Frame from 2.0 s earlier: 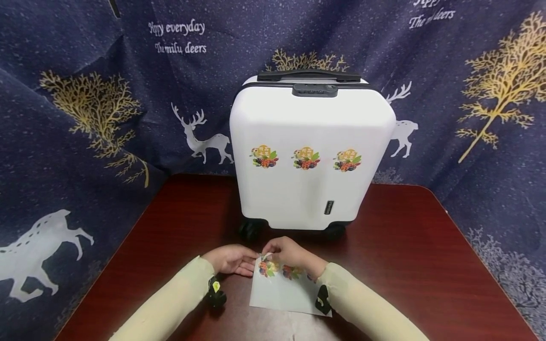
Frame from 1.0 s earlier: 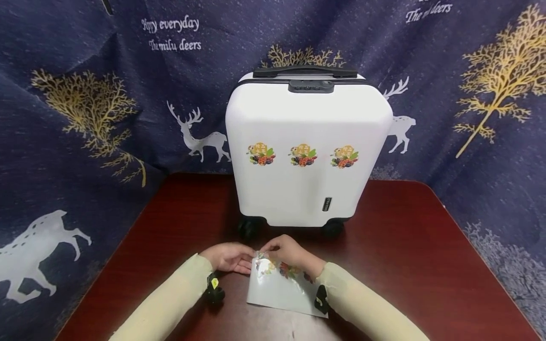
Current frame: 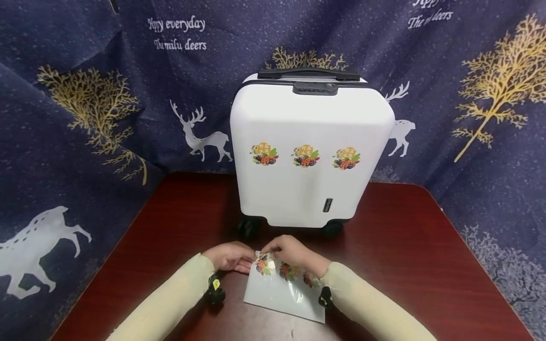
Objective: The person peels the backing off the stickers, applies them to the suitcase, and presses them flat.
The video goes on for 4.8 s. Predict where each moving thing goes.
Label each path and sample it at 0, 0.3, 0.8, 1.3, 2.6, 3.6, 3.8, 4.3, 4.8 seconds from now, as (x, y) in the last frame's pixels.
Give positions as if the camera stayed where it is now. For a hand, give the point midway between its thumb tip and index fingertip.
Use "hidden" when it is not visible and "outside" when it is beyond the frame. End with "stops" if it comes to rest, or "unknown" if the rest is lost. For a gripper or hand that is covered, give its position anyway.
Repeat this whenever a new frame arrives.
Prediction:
colorful fruit sticker: (265, 265) (265, 264) (267, 267) (268, 267) (269, 246) (265, 206) (265, 201) (264, 196) (263, 189)
right hand: (266, 256) (267, 255) (269, 259) (271, 259) (275, 242) (274, 210) (272, 205) (271, 199) (269, 189)

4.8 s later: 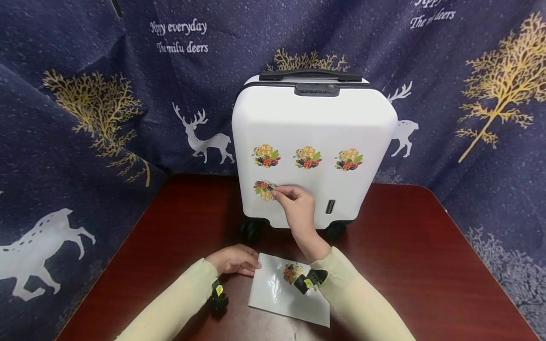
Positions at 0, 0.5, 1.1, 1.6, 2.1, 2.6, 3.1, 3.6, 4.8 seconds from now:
right hand: (272, 190) (273, 186) (272, 187) (272, 187) (273, 188) (274, 187) (274, 186) (278, 202) (293, 252)

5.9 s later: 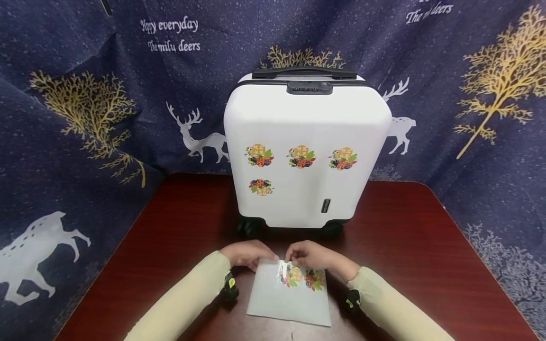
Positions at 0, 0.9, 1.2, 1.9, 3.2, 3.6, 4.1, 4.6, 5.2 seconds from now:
colorful fruit sticker: (291, 276) (291, 273) (291, 271) (295, 270) (300, 276) (301, 276) (298, 270) (294, 241) (296, 213)
right hand: (289, 264) (285, 262) (286, 261) (291, 261) (296, 268) (298, 268) (300, 261) (302, 237) (305, 214)

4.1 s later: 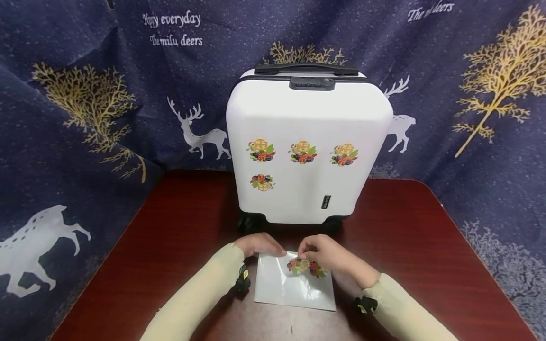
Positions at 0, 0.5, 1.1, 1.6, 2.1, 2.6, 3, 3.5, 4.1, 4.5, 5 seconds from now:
colorful fruit sticker: (298, 265) (294, 236) (297, 209) (300, 194) (300, 187) stops
right hand: (300, 257) (303, 233) (306, 210) (309, 195) (308, 186) (309, 183) (307, 184) (307, 184) (308, 184) (309, 185) (313, 191)

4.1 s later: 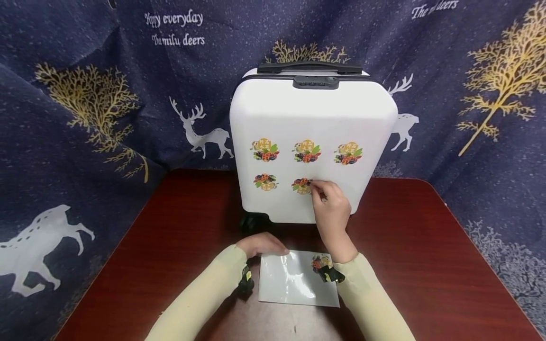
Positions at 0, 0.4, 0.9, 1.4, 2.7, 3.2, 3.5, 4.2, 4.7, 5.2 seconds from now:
left hand: (285, 255) (285, 255) (285, 255) (286, 256) (286, 256) (287, 258) (291, 258) (310, 258) stops
right hand: (311, 183) (312, 185) (316, 191) (319, 212) (312, 253) (319, 257) (319, 257) (320, 257) (315, 258) (311, 257)

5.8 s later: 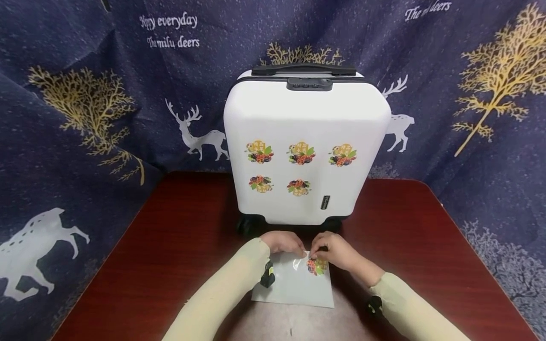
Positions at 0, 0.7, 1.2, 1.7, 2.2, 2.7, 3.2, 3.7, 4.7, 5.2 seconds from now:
colorful fruit sticker: (317, 265) (317, 267) (318, 268) (319, 269) (319, 268) (319, 268) (322, 265) (323, 247) (329, 211) (332, 198)
right hand: (311, 258) (316, 259) (317, 260) (317, 260) (317, 261) (317, 260) (321, 257) (326, 242) (338, 208) (341, 193)

